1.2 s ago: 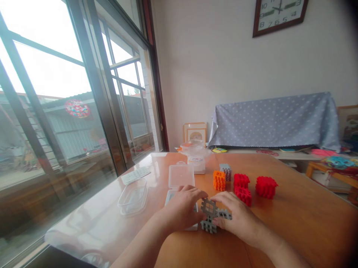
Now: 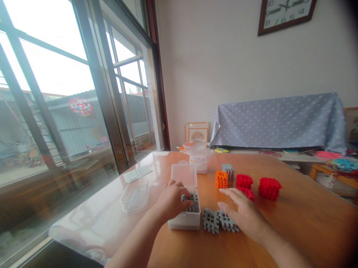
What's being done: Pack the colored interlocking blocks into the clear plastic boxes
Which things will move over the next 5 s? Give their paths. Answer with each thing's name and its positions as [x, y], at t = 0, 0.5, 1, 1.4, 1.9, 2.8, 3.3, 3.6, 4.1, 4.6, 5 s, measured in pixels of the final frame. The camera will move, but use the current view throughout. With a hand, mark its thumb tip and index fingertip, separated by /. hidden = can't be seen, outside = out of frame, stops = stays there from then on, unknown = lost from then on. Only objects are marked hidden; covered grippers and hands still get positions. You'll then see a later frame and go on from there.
gray waffle block: [211, 220] [211, 220] [211, 220] [208, 218] [207, 217] [172, 205] [171, 208] hidden hidden hidden hidden
gray waffle block: hidden hidden hidden hidden hidden hidden hidden hidden [211, 219] [207, 215] [186, 200]
left hand: [192, 205]/[190, 200] [197, 198]/[199, 198] [165, 174]/[167, 177] [166, 179]/[168, 184] [166, 179]/[169, 184] [163, 186]/[166, 189] [164, 217]/[168, 207] [167, 221]/[172, 207] [166, 218]/[172, 207] [163, 214]/[168, 203] [160, 210]/[165, 201]
right hand: [222, 203]/[219, 191] [228, 213]/[224, 200] [214, 222]/[212, 208] [212, 227]/[211, 212] [211, 216]/[216, 219] [179, 206]/[175, 207] [180, 209]/[175, 208] [189, 198]/[186, 198] [211, 218]/[211, 208] [209, 208]/[214, 211] [191, 196]/[194, 198]

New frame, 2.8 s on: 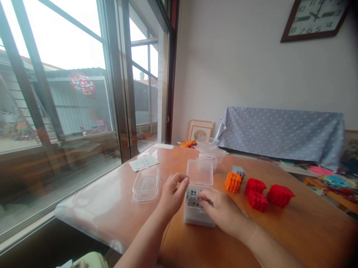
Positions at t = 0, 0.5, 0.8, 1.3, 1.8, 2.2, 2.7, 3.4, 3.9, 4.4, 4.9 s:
gray waffle block: hidden hidden hidden [227, 217] [228, 213] [211, 196] [195, 200] [195, 201] hidden hidden hidden
gray waffle block: hidden hidden hidden hidden hidden [228, 220] [228, 220] [228, 220] [228, 220] [229, 216] [227, 196]
left hand: [188, 180]/[189, 183] [187, 210]/[192, 201] [190, 215]/[196, 202] [188, 212]/[194, 202] [185, 207]/[190, 197] [182, 203]/[186, 195] [184, 205]/[189, 198] [187, 210]/[193, 201] [186, 209]/[191, 199] stops
right hand: [203, 202]/[197, 202] [204, 204]/[196, 202] [215, 195]/[209, 195] [229, 217]/[226, 206] [232, 207]/[234, 211] [220, 193]/[219, 196] [204, 202]/[201, 207] [205, 200]/[199, 201] [229, 218]/[226, 206] [235, 225]/[230, 214] [230, 191]/[225, 189]

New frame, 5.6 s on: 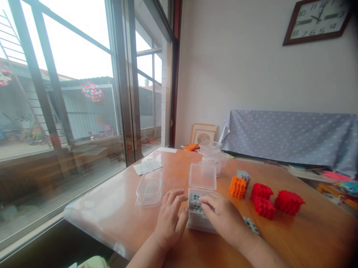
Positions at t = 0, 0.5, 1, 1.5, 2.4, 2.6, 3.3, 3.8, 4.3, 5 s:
gray waffle block: hidden hidden hidden hidden [253, 217] [251, 211] [213, 204] [211, 204] [211, 208] [208, 206]
left hand: [186, 209]/[189, 202] [187, 210]/[190, 202] [187, 211]/[191, 203] [187, 209]/[190, 200] [186, 207]/[189, 199] [187, 207]/[189, 199] [187, 207]/[189, 200] [188, 208]/[189, 200] [191, 211]/[193, 198] [194, 217]/[196, 207]
right hand: [206, 205]/[198, 204] [207, 204]/[200, 205] [209, 206]/[201, 206] [221, 200]/[214, 197] [256, 228]/[251, 214] [254, 215]/[252, 207] [218, 203]/[215, 201] [219, 210]/[215, 210] [220, 210]/[215, 213] [216, 207]/[211, 205]

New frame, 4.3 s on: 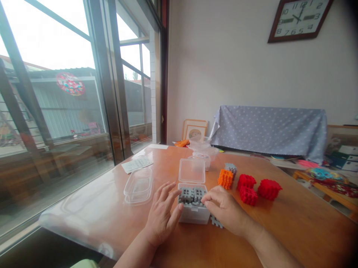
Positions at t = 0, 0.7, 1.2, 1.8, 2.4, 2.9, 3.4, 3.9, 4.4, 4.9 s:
gray waffle block: [235, 217] [235, 217] [235, 217] [235, 217] [235, 217] [233, 214] [232, 210] [229, 196] [203, 198] [199, 201]
left hand: [180, 206]/[182, 193] [183, 211]/[185, 201] stops
right hand: [207, 203]/[203, 205] [204, 200]/[199, 199] [203, 200]/[198, 200] [196, 202]/[196, 209] [235, 215]/[231, 201] [238, 219]/[236, 213] [233, 213]/[234, 208] [237, 194]/[233, 197] [212, 195]/[210, 196] [209, 201]/[209, 204]

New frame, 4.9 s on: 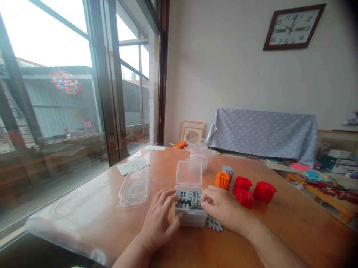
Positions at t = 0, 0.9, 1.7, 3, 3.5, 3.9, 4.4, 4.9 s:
gray waffle block: [233, 222] [233, 222] [233, 222] [233, 222] [232, 220] [231, 220] [212, 193] [198, 200]
right hand: [206, 204]/[205, 207] [206, 225]/[203, 215] [207, 225]/[202, 215] [234, 221]/[229, 206] [240, 231]/[237, 220] [237, 223]/[239, 220] [218, 194]/[220, 197] [206, 204]/[207, 206]

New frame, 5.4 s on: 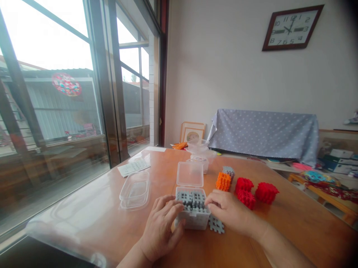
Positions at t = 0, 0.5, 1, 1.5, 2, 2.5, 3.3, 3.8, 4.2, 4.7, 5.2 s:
gray waffle block: hidden hidden [227, 205] [200, 200] [197, 204] [197, 206] hidden hidden hidden hidden hidden
gray waffle block: [216, 223] [216, 223] [216, 223] [216, 223] [216, 223] [216, 223] [216, 221] [220, 208] [191, 197] [185, 199] [185, 202]

